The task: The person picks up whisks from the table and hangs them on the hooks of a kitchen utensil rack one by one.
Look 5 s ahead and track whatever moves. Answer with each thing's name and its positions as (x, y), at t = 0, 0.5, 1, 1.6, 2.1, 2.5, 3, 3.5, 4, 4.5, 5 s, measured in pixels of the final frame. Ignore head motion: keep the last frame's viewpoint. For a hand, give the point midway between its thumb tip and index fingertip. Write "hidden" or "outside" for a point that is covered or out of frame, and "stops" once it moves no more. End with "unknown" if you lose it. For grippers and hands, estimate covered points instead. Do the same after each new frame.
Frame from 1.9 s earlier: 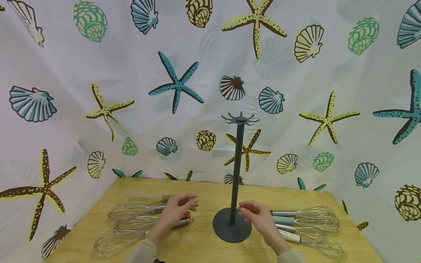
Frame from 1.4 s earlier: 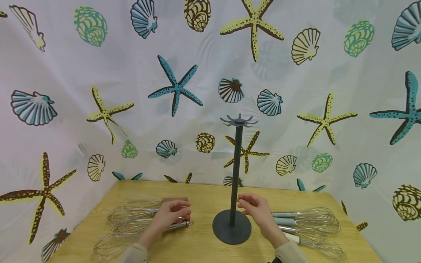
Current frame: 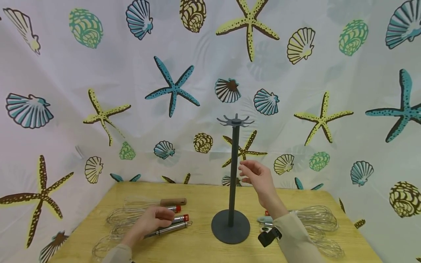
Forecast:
all-steel whisk with hanging loop: (146, 235) (146, 235) (146, 235) (146, 235) (146, 235) (146, 235) (149, 239) (148, 240) (150, 238) (153, 230) (164, 219)
left hand: (167, 209) (165, 212) (163, 213) (162, 216) (160, 220) (160, 221) (162, 222) (163, 224) (163, 221) (165, 214) (172, 202)
right hand: (226, 161) (230, 151) (233, 133) (235, 125) (232, 122) (232, 123) (236, 124) stops

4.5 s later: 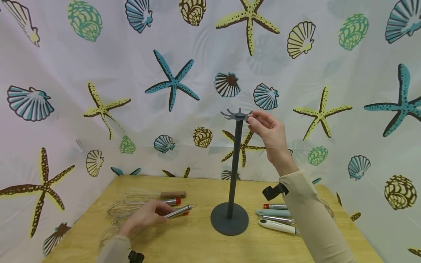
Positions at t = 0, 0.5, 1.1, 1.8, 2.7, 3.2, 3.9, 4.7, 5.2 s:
all-steel whisk with hanging loop: (154, 222) (164, 211) (173, 196) (185, 183) (194, 181) (198, 175) (202, 169) (208, 154) (211, 151)
left hand: (165, 207) (172, 195) (177, 183) (181, 168) (188, 161) (193, 157) (195, 150) (200, 137) (204, 133)

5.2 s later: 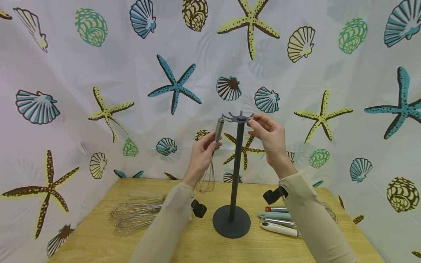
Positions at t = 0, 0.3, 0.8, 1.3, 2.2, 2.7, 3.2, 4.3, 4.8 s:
all-steel whisk with hanging loop: (213, 153) (216, 150) (219, 152) (222, 155) (224, 157) (227, 156) (228, 155) (231, 155) (231, 155)
left hand: (206, 135) (209, 133) (212, 132) (214, 136) (218, 140) (218, 141) (218, 141) (207, 152) (198, 162)

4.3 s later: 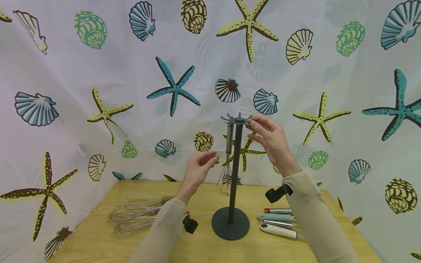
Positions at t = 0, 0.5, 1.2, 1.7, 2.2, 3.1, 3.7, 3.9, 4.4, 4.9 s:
left hand: (206, 154) (197, 164) (188, 175) (186, 178) (183, 180) (182, 184) (178, 193) (176, 194) (172, 201) (170, 204)

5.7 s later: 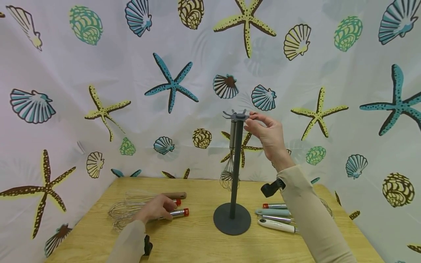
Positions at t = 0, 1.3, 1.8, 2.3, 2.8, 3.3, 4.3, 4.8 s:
steel whisk with red tip: (152, 218) (169, 205) (179, 195) (185, 193) (191, 190) (193, 186) (201, 178) (208, 171)
left hand: (169, 205) (179, 185) (184, 173) (185, 169) (185, 165) (187, 162) (196, 155) (199, 150)

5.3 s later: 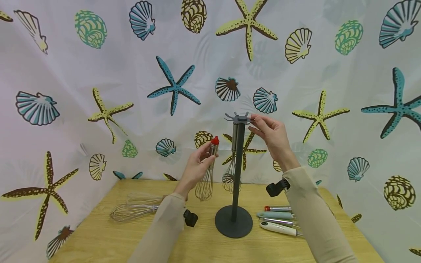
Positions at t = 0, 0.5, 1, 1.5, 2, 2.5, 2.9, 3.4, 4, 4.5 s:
steel whisk with red tip: (211, 166) (214, 161) (216, 160) (219, 155) (218, 151) (220, 148) (221, 146) (220, 145) (224, 148) (228, 150)
left hand: (203, 146) (205, 142) (208, 140) (209, 135) (208, 132) (209, 128) (211, 127) (212, 127) (216, 129) (219, 131)

